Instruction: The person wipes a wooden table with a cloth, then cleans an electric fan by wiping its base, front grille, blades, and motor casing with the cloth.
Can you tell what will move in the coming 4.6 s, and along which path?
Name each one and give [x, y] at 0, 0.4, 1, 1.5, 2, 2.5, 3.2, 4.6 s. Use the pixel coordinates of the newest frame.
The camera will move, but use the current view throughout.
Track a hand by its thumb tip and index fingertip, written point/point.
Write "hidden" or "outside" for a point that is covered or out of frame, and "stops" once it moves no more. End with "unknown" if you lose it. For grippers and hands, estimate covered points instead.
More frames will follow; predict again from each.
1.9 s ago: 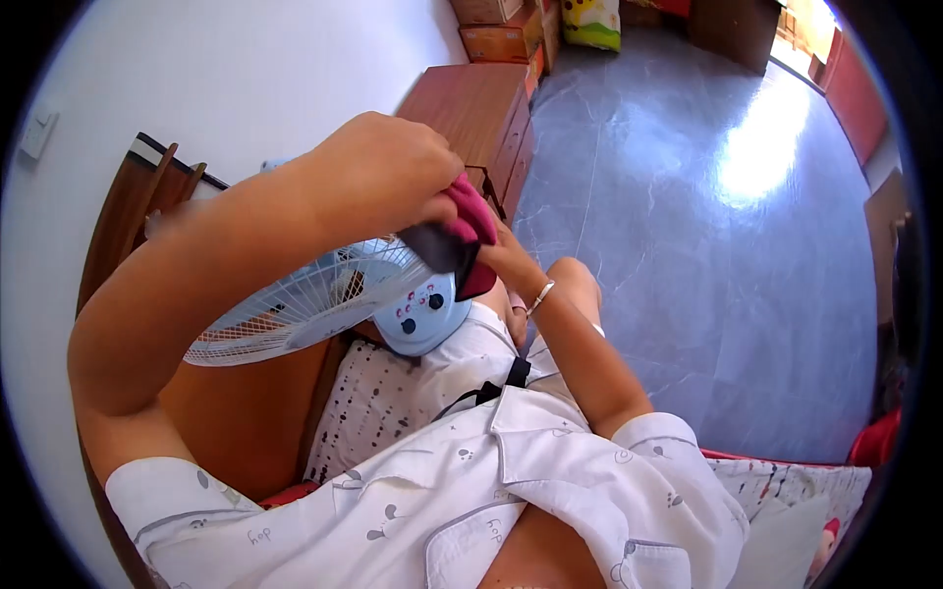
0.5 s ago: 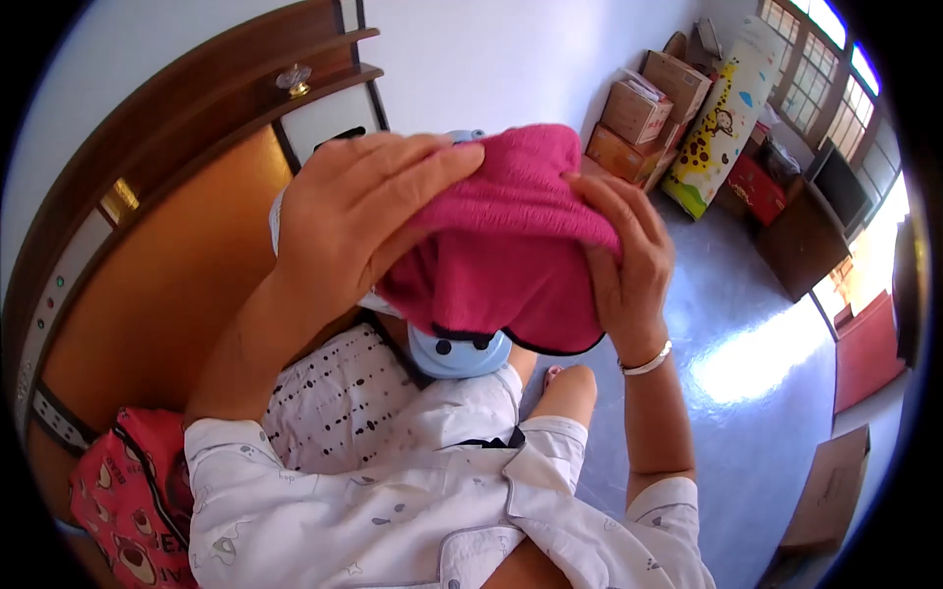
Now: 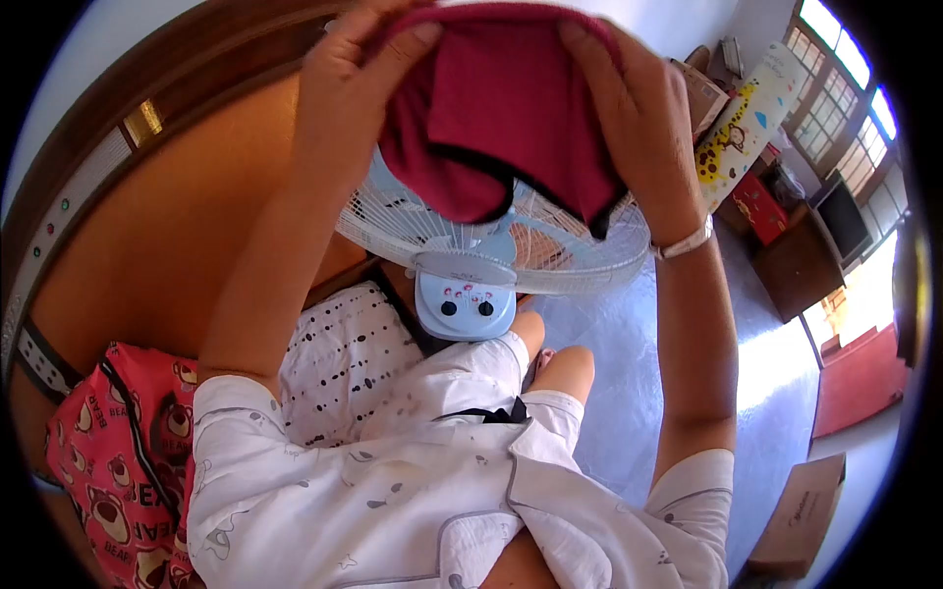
pink cleaning cloth: [498, 110] [412, 200] [515, 265] [387, 218] [407, 216] [483, 185] [437, 239] [423, 218]
light blue electric table fan: [474, 243] [469, 299] [555, 300] [436, 295] [446, 116] [504, 119] [454, 320] [514, 204]
left hand: [439, 27]/[442, 1] [330, 174]/[335, 120] [388, 147]/[385, 110] [317, 152]/[341, 148] [315, 175]/[318, 151] [383, 214]/[356, 193] [431, 268]/[386, 200] [399, 265]/[354, 218]
right hand: [571, 37]/[566, 27] [436, 210]/[464, 137] [523, 260]/[550, 205] [440, 237]/[462, 175] [477, 230]/[468, 129] [531, 210]/[509, 128] [479, 253]/[470, 160] [376, 253]/[352, 214]

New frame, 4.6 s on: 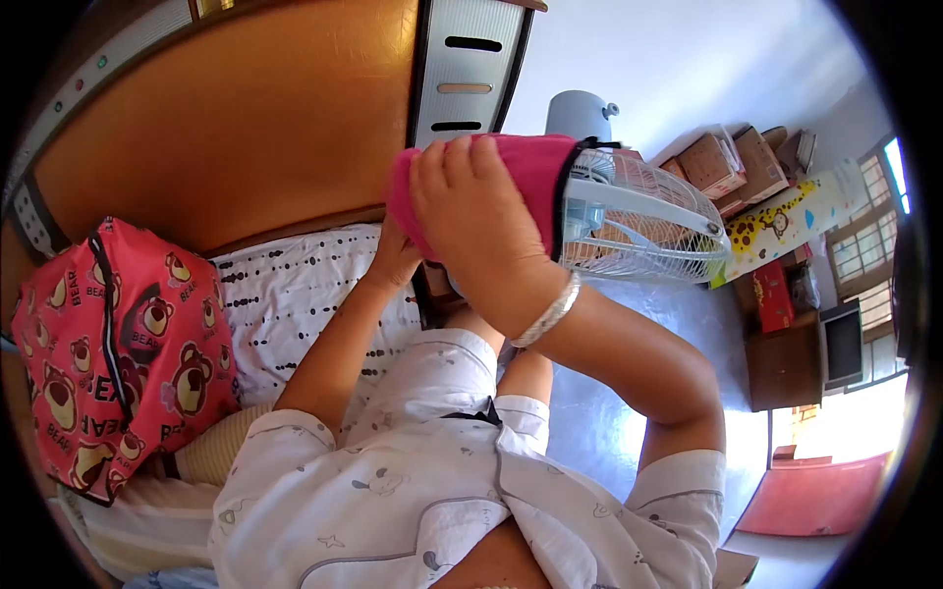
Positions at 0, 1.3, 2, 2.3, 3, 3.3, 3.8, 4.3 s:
pink cleaning cloth: [508, 184] [468, 281] [507, 255] [500, 285] [604, 298] [584, 244] [670, 260] [555, 308]
light blue electric table fan: [597, 206] [552, 199] [540, 220] [537, 221] [511, 209] [476, 223] [524, 207] [547, 197]
left hand: [460, 220]/[424, 156] [467, 263]/[473, 234] [473, 266]/[471, 254] [474, 275]/[478, 248] [466, 270]/[457, 246] [464, 262]/[451, 238] [417, 176]/[414, 158] [434, 175]/[419, 160]
right hand: [446, 201]/[437, 152] [478, 258]/[480, 239] [512, 268]/[516, 249] [533, 295]/[533, 281] [638, 271]/[626, 262] [588, 266]/[585, 254] [686, 257]/[681, 245] [579, 297]/[570, 290]

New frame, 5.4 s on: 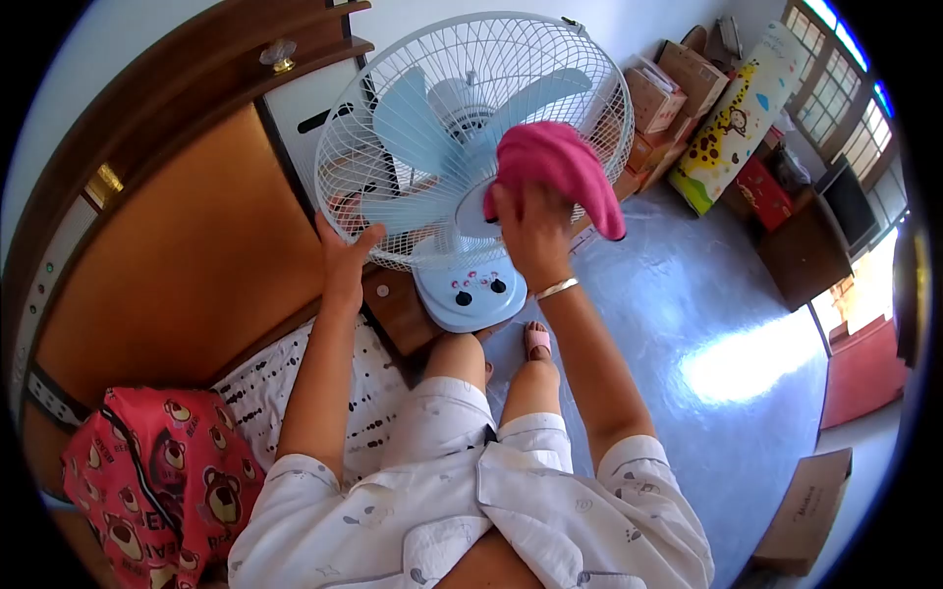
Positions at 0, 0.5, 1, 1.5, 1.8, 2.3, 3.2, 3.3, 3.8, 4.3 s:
pink cleaning cloth: [553, 169] [509, 173] [509, 165] [504, 135] [427, 141] [416, 129] [540, 109] [550, 130] [517, 172] [519, 181]
light blue electric table fan: [471, 169] [450, 144] [428, 144] [421, 135] [417, 128] [413, 121] [423, 136] [423, 135] [417, 137] [417, 145]
left hand: [383, 220]/[339, 190] [365, 207]/[327, 183] [337, 207]/[311, 190] [334, 195]/[315, 183] [333, 192]/[312, 185] [336, 190]/[314, 186] [334, 189]/[313, 183] [333, 188]/[313, 181] [329, 190]/[320, 176] [325, 187]/[318, 179]
right hand: [498, 190]/[512, 179] [451, 208]/[448, 180] [464, 182]/[476, 163] [436, 160]/[453, 145] [393, 144]/[381, 137] [380, 146]/[389, 102] [513, 99]/[512, 91] [527, 121]/[528, 114] [482, 174]/[489, 164] [473, 184]/[478, 182]

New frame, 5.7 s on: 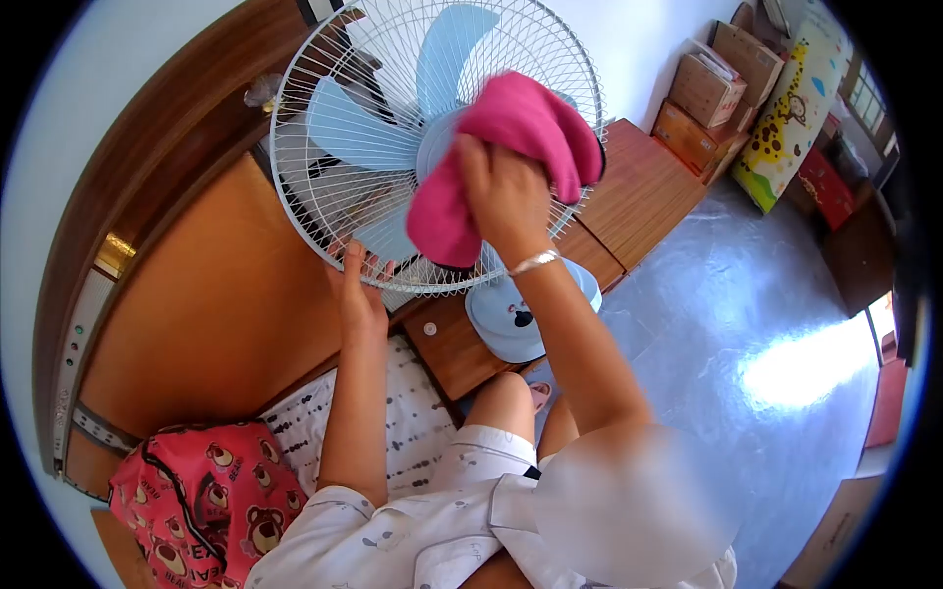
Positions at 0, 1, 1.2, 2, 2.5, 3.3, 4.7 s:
pink cleaning cloth: [508, 147] [511, 161] [534, 189] [542, 161] [468, 247] [330, 100] [551, 237]
light blue electric table fan: [442, 159] [450, 157] [453, 161] [452, 160] [452, 160] [458, 155] [463, 171]
left hand: [353, 240]/[341, 233] [353, 237]/[341, 232] [353, 240]/[341, 231] [357, 239]/[343, 230] [360, 238]/[345, 227] [358, 238]/[343, 233] [408, 255]/[369, 241]
right hand: [462, 163]/[465, 138] [466, 160]/[496, 143] [496, 180]/[523, 168] [481, 174]/[496, 170] [416, 283]/[425, 252] [318, 104]/[302, 72] [495, 232]/[514, 243]

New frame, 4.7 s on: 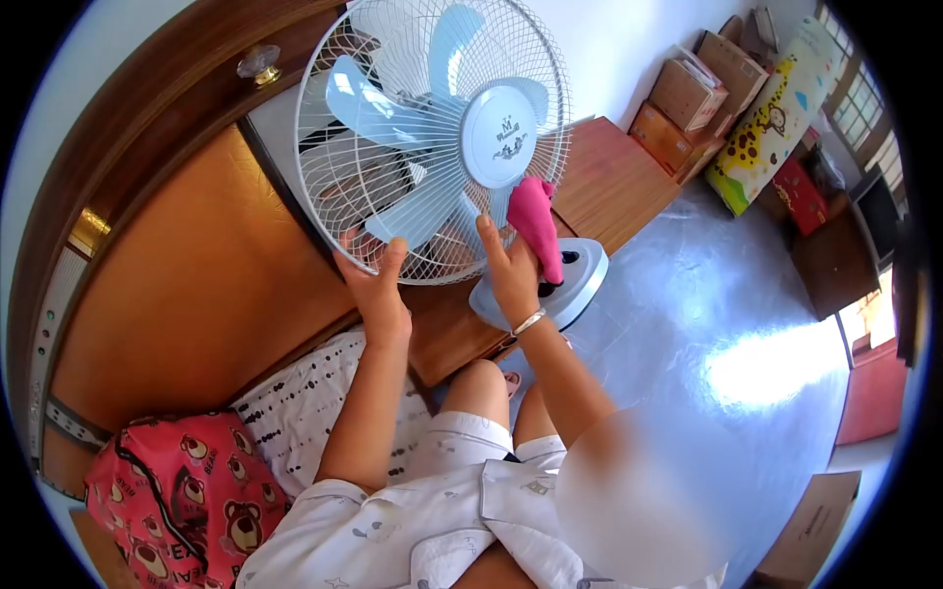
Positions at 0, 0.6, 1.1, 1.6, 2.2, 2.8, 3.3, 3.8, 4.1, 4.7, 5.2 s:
pink cleaning cloth: [536, 224] [589, 256] [588, 290] [605, 300] [605, 299] [569, 258] [669, 336] [514, 252] [496, 212] [492, 293] [489, 321]
light blue electric table fan: [454, 155] [463, 154] [483, 167] [528, 191] [610, 214] [555, 196] [554, 198] [557, 188] [547, 197] [538, 198] [530, 202]
left hand: [396, 236]/[354, 221] [424, 227]/[373, 209] [463, 255]/[393, 228] [437, 263]/[414, 231] [528, 221]/[522, 185] [469, 248]/[450, 223] [486, 251]/[462, 223] [498, 263]/[476, 237] [504, 268]/[482, 242] [488, 282]/[483, 268] [493, 290]/[479, 265]
right hand: [483, 216]/[499, 229] [582, 232]/[586, 228] [591, 278]/[595, 277] [610, 290]/[614, 286] [624, 284]/[614, 278] [600, 230]/[560, 219] [698, 322]/[689, 316] [496, 254]/[516, 225] [481, 184]/[497, 169] [472, 295]/[488, 290] [481, 322]/[490, 319]

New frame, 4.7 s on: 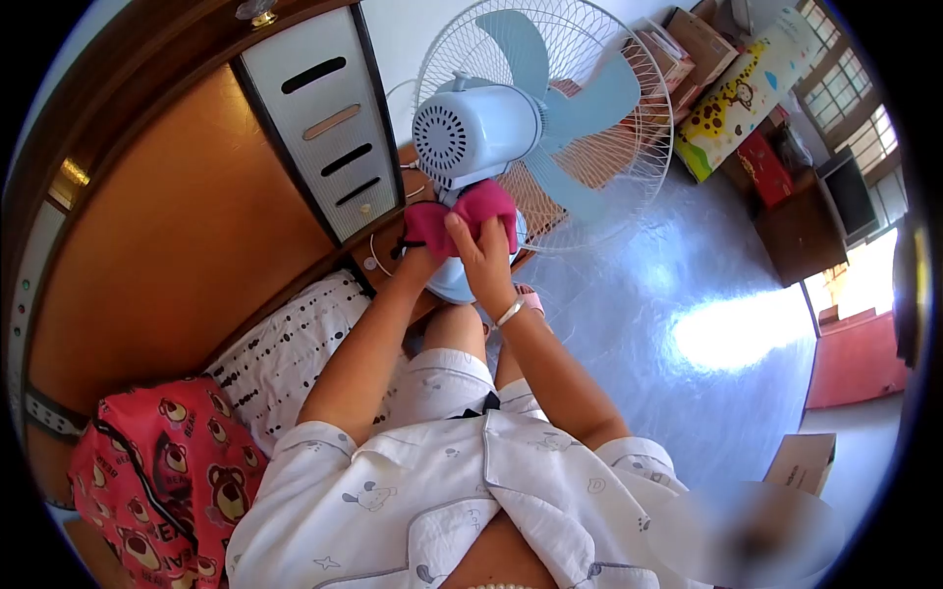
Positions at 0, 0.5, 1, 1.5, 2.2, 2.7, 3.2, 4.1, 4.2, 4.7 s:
pink cleaning cloth: [469, 218] [465, 248] [494, 219] [502, 224] [505, 212] [507, 222] [530, 258] [507, 273] [502, 275] [478, 269]
light blue electric table fan: [508, 140] [502, 139] [514, 136] [517, 135] [514, 133] [495, 137] [489, 139] [494, 144] [495, 139] [502, 137]
left hand: [461, 218]/[455, 206] [467, 222]/[453, 200] [504, 206]/[490, 187] [378, 262]/[369, 247] [427, 203]/[423, 191] [472, 262]/[468, 224] [471, 270]/[466, 225] [470, 269]/[463, 224] [467, 268]/[464, 226] [465, 243]/[463, 229]
right hand: [450, 219]/[464, 217] [458, 248]/[466, 247] [460, 198]/[492, 193] [466, 200]/[496, 195] [470, 199]/[498, 188] [480, 212]/[490, 204] [508, 280]/[517, 276] [484, 295]/[491, 298] [485, 300]/[492, 301] [478, 260]/[483, 265]

